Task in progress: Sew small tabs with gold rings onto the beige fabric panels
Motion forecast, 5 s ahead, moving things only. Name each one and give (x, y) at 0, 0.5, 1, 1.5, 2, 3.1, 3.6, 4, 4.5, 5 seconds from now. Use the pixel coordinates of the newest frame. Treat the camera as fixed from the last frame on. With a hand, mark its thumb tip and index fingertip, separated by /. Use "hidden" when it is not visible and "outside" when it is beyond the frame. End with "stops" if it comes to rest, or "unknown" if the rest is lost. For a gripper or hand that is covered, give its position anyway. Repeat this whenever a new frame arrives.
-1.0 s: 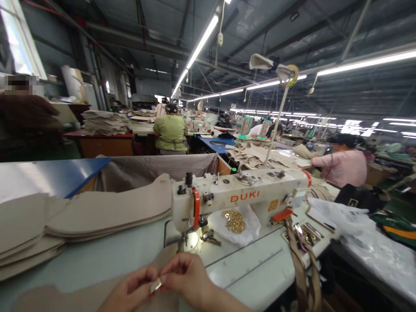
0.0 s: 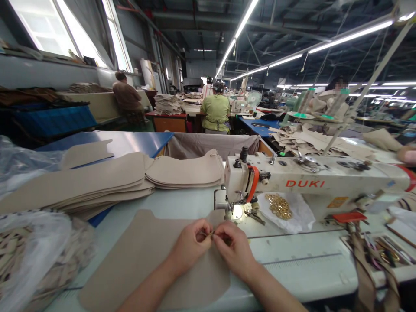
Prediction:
small beige fabric tab: (211, 234) (215, 233) (216, 231) (216, 232) (218, 235) (220, 218) (222, 217) (222, 219) stops
small gold ring: (213, 234) (217, 233) (218, 231) (218, 231) (220, 234) (223, 218) (225, 218) hidden hidden hidden
left hand: (210, 238)/(209, 237) (217, 235)/(212, 232) (214, 233)/(212, 230) (216, 234)/(217, 237) (217, 237)/(217, 243) (216, 223)/(220, 223) (218, 219)/(220, 227) (219, 219)/(222, 225) (221, 219)/(222, 226) (223, 218)/(224, 225)
right hand: (216, 237)/(215, 242) (218, 233)/(218, 239) (220, 233)/(220, 237) (220, 234)/(218, 238) (223, 236)/(222, 243) (221, 222)/(223, 224) (225, 220)/(223, 226) (234, 250)/(230, 247) (222, 239)/(221, 238) (222, 238)/(221, 240)

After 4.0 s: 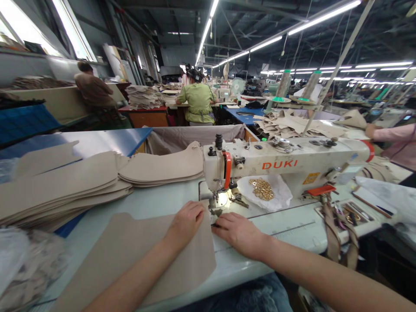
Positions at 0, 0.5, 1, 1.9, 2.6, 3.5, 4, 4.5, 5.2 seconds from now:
beige fabric panel: (146, 257) (146, 257) (146, 257) (146, 257) (144, 258) (147, 257) (159, 245) stops
small beige fabric tab: (205, 210) (205, 213) (206, 212) (206, 212) (207, 209) (210, 209) (217, 200) stops
left hand: (202, 210)/(205, 216) (204, 210)/(205, 216) (206, 209)/(207, 215) (206, 208)/(207, 215) (205, 209)/(208, 214) (208, 208)/(212, 212) (216, 199)/(219, 202) (216, 197)/(218, 201) (214, 204)/(220, 202)
right hand: (218, 237)/(214, 234) (206, 228)/(206, 228) (206, 228)/(206, 230) (208, 225)/(204, 228) (208, 222)/(204, 222) (210, 224)/(212, 223) (219, 214)/(219, 213) (219, 211)/(219, 210) (219, 215)/(216, 214)

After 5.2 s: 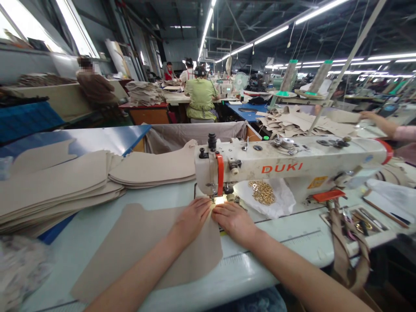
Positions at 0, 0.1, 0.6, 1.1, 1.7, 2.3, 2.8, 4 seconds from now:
beige fabric panel: (153, 247) (152, 247) (152, 244) (150, 242) (152, 244) (129, 280) (112, 235) (150, 169)
small beige fabric tab: (213, 205) (212, 206) (212, 205) (210, 205) (211, 205) (202, 226) hidden hidden
left hand: (209, 209)/(216, 206) (208, 210)/(215, 208) (207, 211)/(215, 209) (208, 209)/(213, 205) (209, 208)/(214, 203) (195, 237)/(206, 223) (71, 276)/(94, 248) (104, 184)/(91, 169)
right hand: (214, 221)/(212, 220) (213, 222)/(212, 222) (213, 222)/(213, 221) (212, 220)/(211, 218) (213, 219)/(211, 218) (204, 247)/(202, 245) (207, 245)/(199, 232) (209, 240)/(202, 236)

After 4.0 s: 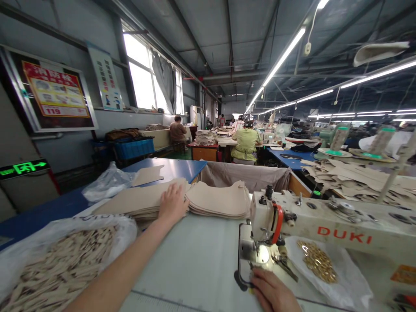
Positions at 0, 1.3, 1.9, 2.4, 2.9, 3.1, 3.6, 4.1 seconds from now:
beige fabric panel: (143, 197) (197, 291) (194, 274) stops
small beige fabric tab: hidden hidden hidden (73, 246) (243, 296) (255, 296) (235, 246) (235, 245)
left hand: (188, 202)/(183, 190) (156, 291)/(166, 275) (73, 250)/(80, 252) (71, 247)/(79, 246) outside/(245, 308) (250, 301)/(256, 299) (237, 246)/(236, 249) (237, 246)/(236, 251)
right hand: (257, 290)/(250, 281) (241, 309)/(232, 283) (242, 310)/(233, 284) (240, 310)/(233, 284) (243, 292)/(236, 294) (255, 295)/(253, 297) (306, 255)/(297, 252) (302, 248)/(301, 250)

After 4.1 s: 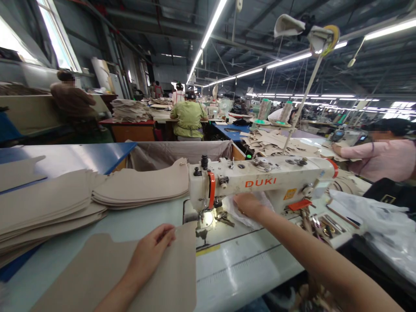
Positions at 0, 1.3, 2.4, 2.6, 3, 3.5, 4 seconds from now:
small beige fabric tab: (174, 230) (182, 239) (183, 243) (183, 243) (182, 242) (181, 247) (179, 253)
small gold ring: hidden (188, 237) (188, 240) (187, 241) (185, 240) (183, 247) (181, 251)
left hand: (175, 230)/(176, 234) (182, 243)/(183, 247) (181, 246)/(182, 255) (180, 246)/(181, 254) (182, 244)/(184, 252) (181, 239)/(180, 248) (185, 251)/(180, 250)
right hand: (237, 205)/(237, 206) (190, 239)/(187, 239) (192, 242)/(185, 241) (191, 242)/(184, 241) (189, 242)/(181, 243) (182, 247)/(186, 248) (181, 247)/(184, 249)

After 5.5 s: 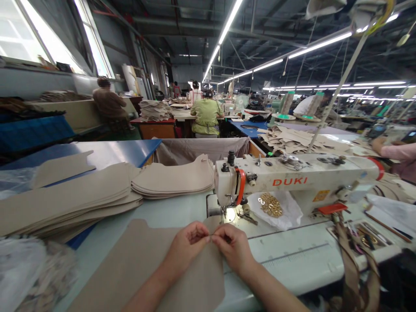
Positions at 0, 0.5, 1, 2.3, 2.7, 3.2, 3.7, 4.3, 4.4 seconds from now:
beige fabric panel: (150, 267) (150, 267) (150, 267) (150, 267) (150, 267) (150, 267) (150, 267) (151, 281) (151, 282)
small beige fabric tab: (211, 236) (211, 236) (211, 237) (215, 227) (217, 225) (219, 227) (219, 227) (219, 230) (218, 231)
small gold ring: (213, 235) (213, 235) (213, 236) (219, 226) (220, 225) hidden hidden hidden hidden
left hand: (210, 238)/(207, 237) (207, 238)/(207, 236) (209, 239)/(211, 242) (210, 234)/(215, 233) (216, 229)/(219, 236) stops
right hand: (213, 237)/(214, 244) (214, 237)/(214, 243) (215, 238)/(214, 243) (220, 231)/(220, 231) (220, 229)/(220, 233) (225, 232)/(222, 235) (226, 239)/(223, 237) (221, 247)/(220, 245) (221, 248)/(220, 249)

